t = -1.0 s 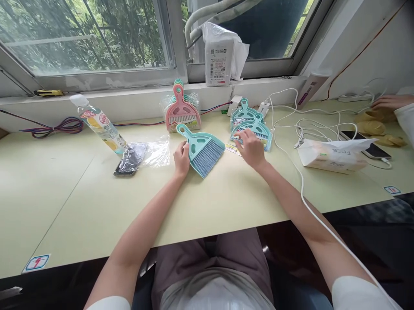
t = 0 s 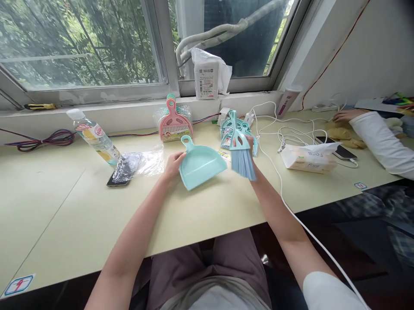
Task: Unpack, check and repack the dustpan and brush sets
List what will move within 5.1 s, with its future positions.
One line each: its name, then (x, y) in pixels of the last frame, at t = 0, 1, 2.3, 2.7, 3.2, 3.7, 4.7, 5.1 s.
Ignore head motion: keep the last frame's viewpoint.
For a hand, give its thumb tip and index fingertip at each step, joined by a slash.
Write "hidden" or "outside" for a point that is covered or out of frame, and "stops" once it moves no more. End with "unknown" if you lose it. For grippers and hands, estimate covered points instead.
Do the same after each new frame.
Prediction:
teal dustpan: (201, 165) (189, 170) (215, 172) (215, 172) (215, 172) (214, 170) (187, 151) (190, 153)
teal hand brush with blue bristles: (240, 151) (225, 169) (215, 171) (215, 170) (215, 171) (214, 169) (185, 151) (188, 153)
colorful paper label card: (224, 155) (224, 155) (224, 155) (224, 155) (224, 155) (224, 155) (219, 150) (227, 179)
left hand: (188, 154)/(191, 158) (175, 156)/(171, 163) (192, 164)/(197, 159) (191, 166)/(199, 164) (191, 167)/(199, 165) (192, 160)/(197, 152) (179, 155)/(179, 151) (184, 157)/(183, 152)
right hand: (235, 134)/(231, 150) (219, 162)/(225, 161) (205, 166)/(206, 164) (203, 166)/(204, 165) (203, 166)/(204, 164) (203, 162)/(205, 162) (219, 152)/(214, 150) (211, 161)/(208, 161)

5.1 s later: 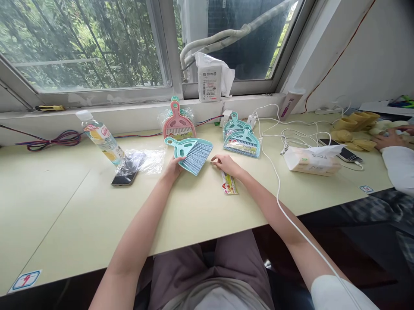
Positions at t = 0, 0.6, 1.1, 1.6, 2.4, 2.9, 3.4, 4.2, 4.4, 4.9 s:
teal dustpan: (192, 154) (193, 155) (200, 158) (197, 153) (202, 153) (218, 145) (213, 150) (207, 153) (200, 159) (200, 157)
teal hand brush with blue bristles: (191, 153) (192, 153) (199, 156) (196, 152) (200, 151) (215, 143) (211, 148) (205, 152) (198, 158) (198, 155)
colorful paper label card: (229, 181) (226, 180) (208, 165) (205, 157) (210, 155) (222, 147) (223, 149) (215, 152) (207, 158) (207, 158)
clear plastic bag: (146, 161) (146, 161) (146, 161) (146, 161) (145, 160) (173, 145) (178, 153) (176, 148) (176, 149) (180, 145)
left hand: (187, 157)/(186, 152) (189, 159)/(187, 151) (197, 166)/(195, 155) (195, 165)/(190, 152) (162, 160)/(162, 155) (165, 160)/(175, 161) (184, 163)/(184, 162) (174, 157)/(176, 157) (179, 156)/(181, 157) (185, 158)/(188, 159)
right hand: (214, 162)/(210, 162) (227, 173)/(224, 166) (212, 155)/(215, 155) (214, 152)/(219, 144) (209, 157)/(212, 153) (222, 151)/(224, 146) (223, 152)/(222, 147) (215, 154)/(218, 148) (209, 160)/(210, 154) (207, 159)/(211, 154)

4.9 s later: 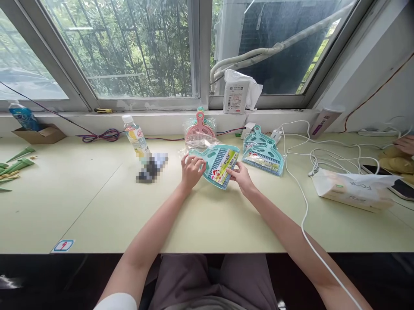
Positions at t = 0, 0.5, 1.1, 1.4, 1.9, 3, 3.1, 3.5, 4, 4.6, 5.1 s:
teal dustpan: (218, 165) (221, 158) (223, 156) (225, 157) (227, 156) (220, 162) (219, 162) (214, 166) (212, 166) stops
teal hand brush with blue bristles: (216, 164) (219, 155) (222, 153) (223, 154) (225, 154) (218, 160) (217, 160) (211, 163) (210, 163) stops
colorful paper label card: (225, 167) (228, 162) (231, 161) (232, 162) (232, 162) (228, 163) (227, 163) (223, 165) (221, 167) stops
clear plastic bag: (201, 152) (208, 138) (211, 138) (215, 141) (220, 145) (211, 154) (210, 155) (205, 159) (204, 162) (205, 165) (206, 165)
left hand: (203, 164)/(205, 165) (198, 157)/(184, 147) (213, 161)/(214, 157) (221, 168)/(212, 155) unknown
right hand: (225, 168)/(229, 164) (228, 164)/(232, 162) (228, 165)/(232, 163) (229, 165)/(233, 163) (230, 166)/(234, 165) (224, 168)/(228, 166) (223, 168)/(227, 166) (220, 170)/(222, 168) stops

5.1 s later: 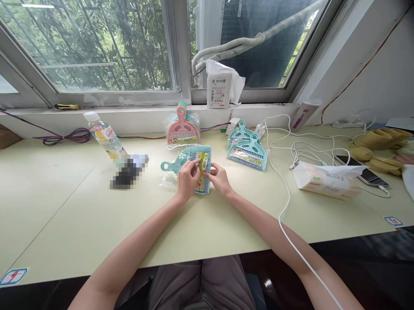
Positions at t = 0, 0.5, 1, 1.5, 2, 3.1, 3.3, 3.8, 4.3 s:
teal dustpan: (193, 167) (191, 168) (207, 155) (212, 156) (209, 154) (199, 158) (203, 157) (210, 155) (210, 154)
teal hand brush with blue bristles: (190, 164) (189, 165) (205, 152) (210, 154) (207, 151) (197, 156) (201, 155) (208, 153) (208, 151)
colorful paper label card: (203, 167) (202, 164) (213, 160) (218, 163) (213, 160) (204, 167) (207, 163) (213, 161) (213, 160)
clear plastic bag: (186, 167) (185, 166) (197, 142) (203, 146) (204, 146) (197, 153) (199, 153) (207, 154) (207, 155)
left hand: (197, 168)/(202, 160) (202, 171)/(207, 163) (190, 160)/(166, 152) (206, 168)/(208, 166) (204, 167)/(204, 163) (199, 164)/(205, 162) (176, 158)/(193, 156) (203, 165)/(204, 160) (202, 167)/(203, 161)
right hand: (201, 172)/(204, 167) (201, 173)/(203, 168) (213, 162)/(215, 161) (214, 165)/(217, 163) (216, 163)/(218, 159) (208, 168)/(209, 162) (210, 166)/(212, 162) (216, 163)/(218, 159) (216, 162)/(219, 159)

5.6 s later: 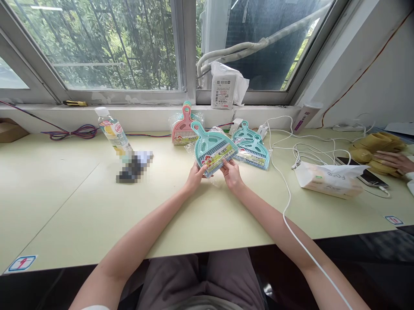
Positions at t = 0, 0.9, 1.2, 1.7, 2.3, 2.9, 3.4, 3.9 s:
teal dustpan: (214, 150) (205, 154) (208, 156) (210, 158) (203, 152) (187, 137) (184, 134) (187, 132)
teal hand brush with blue bristles: (212, 147) (204, 151) (207, 153) (209, 155) (202, 149) (187, 135) (184, 132) (187, 130)
colorful paper label card: (217, 156) (208, 159) (211, 161) (212, 164) (203, 159) (187, 145) (184, 142) (187, 141)
clear plastic bag: (212, 151) (203, 154) (206, 156) (208, 158) (202, 152) (187, 137) (184, 134) (187, 132)
left hand: (209, 164)/(207, 160) (194, 164)/(199, 159) (199, 167)/(205, 167) (200, 160)/(209, 167) (189, 163)/(186, 160) (174, 148)/(176, 147) (170, 141)/(167, 141) (171, 138)/(170, 141)
right hand: (222, 158)/(223, 157) (227, 155)/(223, 149) (229, 154)/(225, 153) (224, 158)/(223, 153) (215, 164)/(218, 156) (202, 147)/(204, 144) (201, 140)/(201, 138) (200, 141)/(203, 142)

